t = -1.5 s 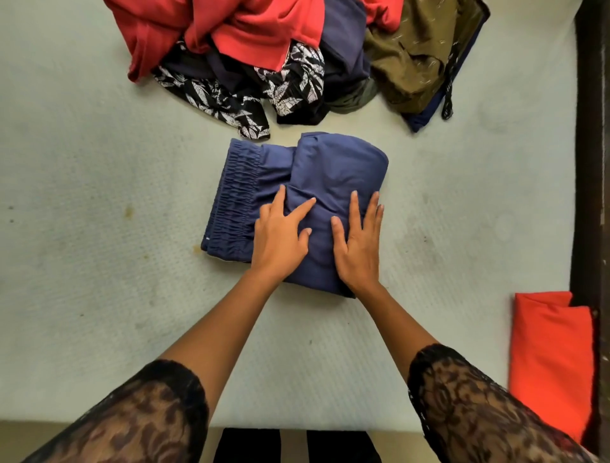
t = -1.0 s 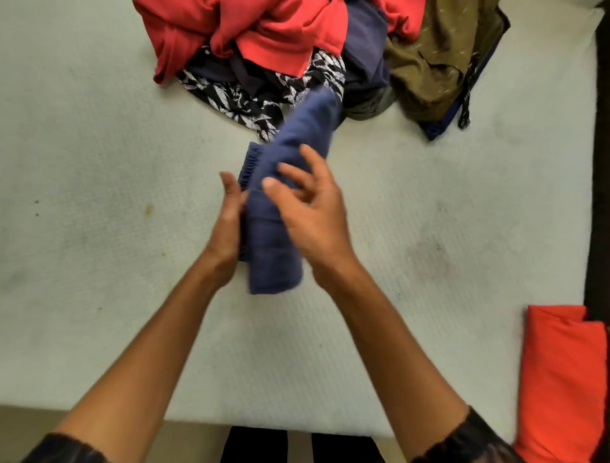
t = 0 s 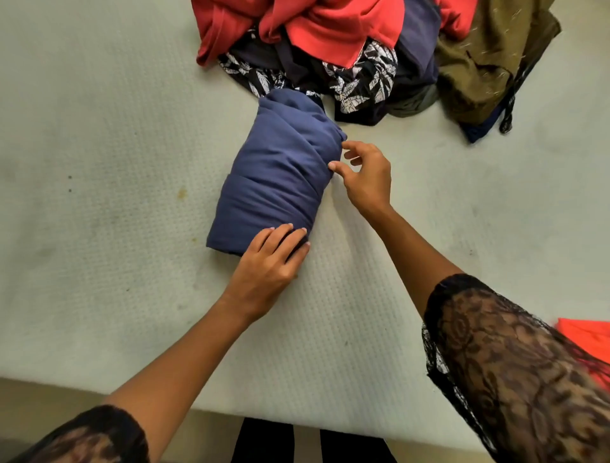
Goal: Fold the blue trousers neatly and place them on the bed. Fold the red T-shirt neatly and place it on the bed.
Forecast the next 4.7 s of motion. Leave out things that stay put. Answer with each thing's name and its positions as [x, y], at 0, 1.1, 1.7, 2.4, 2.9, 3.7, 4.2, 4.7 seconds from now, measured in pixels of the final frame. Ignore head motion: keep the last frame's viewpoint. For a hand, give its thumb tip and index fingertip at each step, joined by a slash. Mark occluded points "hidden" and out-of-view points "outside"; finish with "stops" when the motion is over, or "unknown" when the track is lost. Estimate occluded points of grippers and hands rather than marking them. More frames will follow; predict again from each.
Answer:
blue trousers: [276, 174] [297, 196] [297, 189] [399, 192] outside [593, 269] [597, 279] [597, 279]
left hand: [289, 268]/[302, 245] [243, 213]/[230, 227] [244, 189]/[222, 170] [398, 160]/[390, 180] outside [579, 291]/[581, 254] [595, 273]/[595, 228] [354, 76]/outside
right hand: [331, 160]/[337, 150] [279, 116]/[291, 119] [330, 155]/[370, 155] [432, 202]/[438, 174] outside [590, 264]/[593, 239] [609, 247]/outside [400, 38]/outside

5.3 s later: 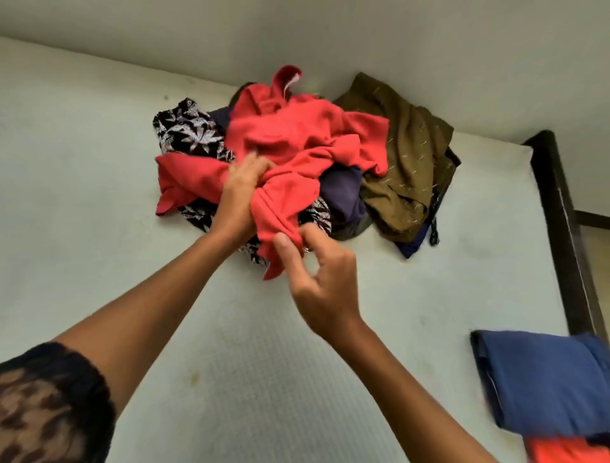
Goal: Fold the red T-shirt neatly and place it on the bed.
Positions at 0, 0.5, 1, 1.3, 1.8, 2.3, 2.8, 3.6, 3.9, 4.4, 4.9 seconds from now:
red polo T-shirt: [286, 158] outside hidden hidden hidden hidden hidden hidden hidden hidden hidden
left hand: [278, 175]/[281, 169] outside unknown
right hand: [281, 229]/[288, 252] outside unknown

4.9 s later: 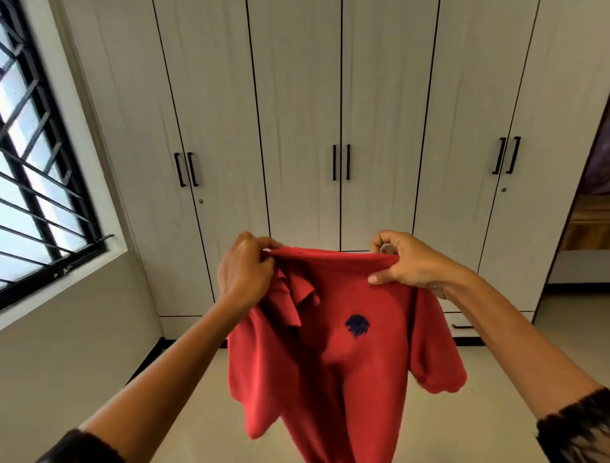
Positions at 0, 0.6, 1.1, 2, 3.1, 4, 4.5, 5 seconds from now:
red polo T-shirt: [338, 344] [310, 371] [314, 333] [327, 366] [337, 339] [330, 336] [308, 346] [273, 365]
left hand: [267, 254]/[282, 243] [243, 269]/[217, 287] [218, 267]/[224, 276] [291, 264]/[300, 256] [342, 220]/[313, 210] [314, 228]/[282, 210] [303, 218]/[276, 203] [241, 248]/[206, 230]
right hand: [364, 286]/[370, 261] [366, 261]/[375, 268] [364, 241]/[370, 251] [295, 266]/[309, 270] [399, 336]/[407, 316] [402, 277]/[399, 300] [358, 335]/[337, 333] [314, 338]/[315, 338]

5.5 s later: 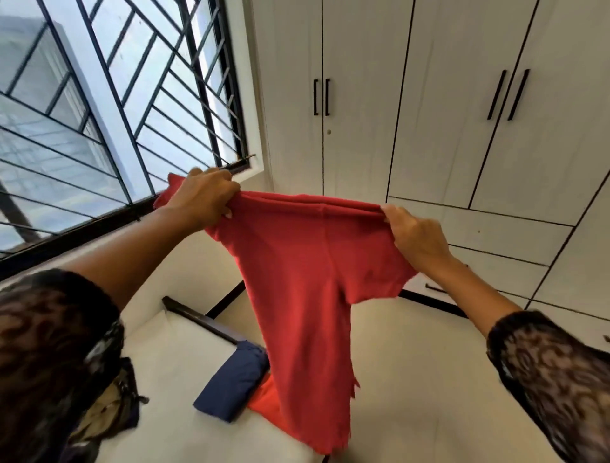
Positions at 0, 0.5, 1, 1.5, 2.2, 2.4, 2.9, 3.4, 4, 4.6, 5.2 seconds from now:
red polo T-shirt: [305, 282] [188, 330] outside outside outside outside outside outside outside outside outside
left hand: [234, 208]/[235, 193] [109, 256]/[114, 246] outside outside outside outside outside outside outside outside outside
right hand: [394, 217]/[387, 206] [296, 299]/[302, 292] outside outside outside outside outside outside outside outside outside

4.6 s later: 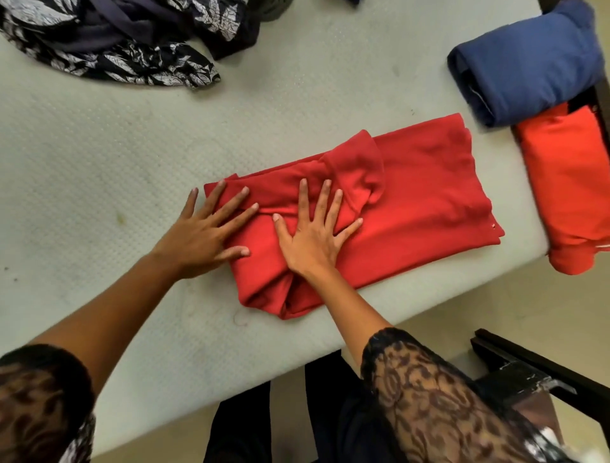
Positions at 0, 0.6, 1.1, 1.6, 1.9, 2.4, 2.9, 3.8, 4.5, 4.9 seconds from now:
red polo T-shirt: [357, 215] [353, 214] [356, 231] [357, 221] [358, 226] [396, 220] [417, 198] [602, 174] outside [606, 180]
left hand: [250, 250]/[257, 202] [205, 200]/[247, 202] [318, 141]/[338, 132] [322, 244]/[335, 204] [285, 270]/[335, 202] [348, 177]/[370, 158] [345, 226]/[416, 172] outside [609, 177]/outside outside
right hand: [276, 215]/[310, 177] [227, 279]/[244, 221] [347, 265]/[346, 217] [297, 263]/[323, 218] [277, 277]/[324, 224] [396, 266]/[380, 201] [413, 235]/[447, 194] outside [609, 191]/outside [582, 185]/outside

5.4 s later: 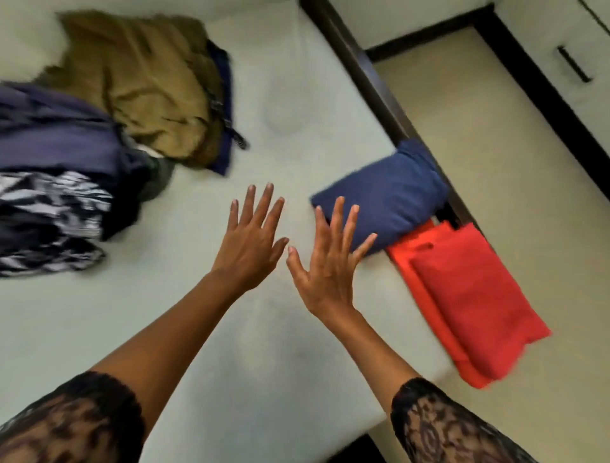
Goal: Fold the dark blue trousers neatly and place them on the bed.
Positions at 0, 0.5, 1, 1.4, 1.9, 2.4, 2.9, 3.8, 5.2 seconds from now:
dark purplish-blue trousers: [62, 134] [62, 134] outside [72, 188] [99, 190] hidden hidden hidden hidden
black and white leaf-print garment: [52, 221] [52, 221] [52, 221] outside outside hidden hidden hidden hidden
left hand: [289, 233]/[280, 190] [65, 208]/[12, 153] [71, 234]/[4, 135] [46, 220]/[57, 179] unknown
right hand: [290, 242]/[320, 202] [90, 194]/[40, 129] [55, 204]/[38, 191] [81, 214]/[71, 201] [3, 233]/[69, 78] unknown

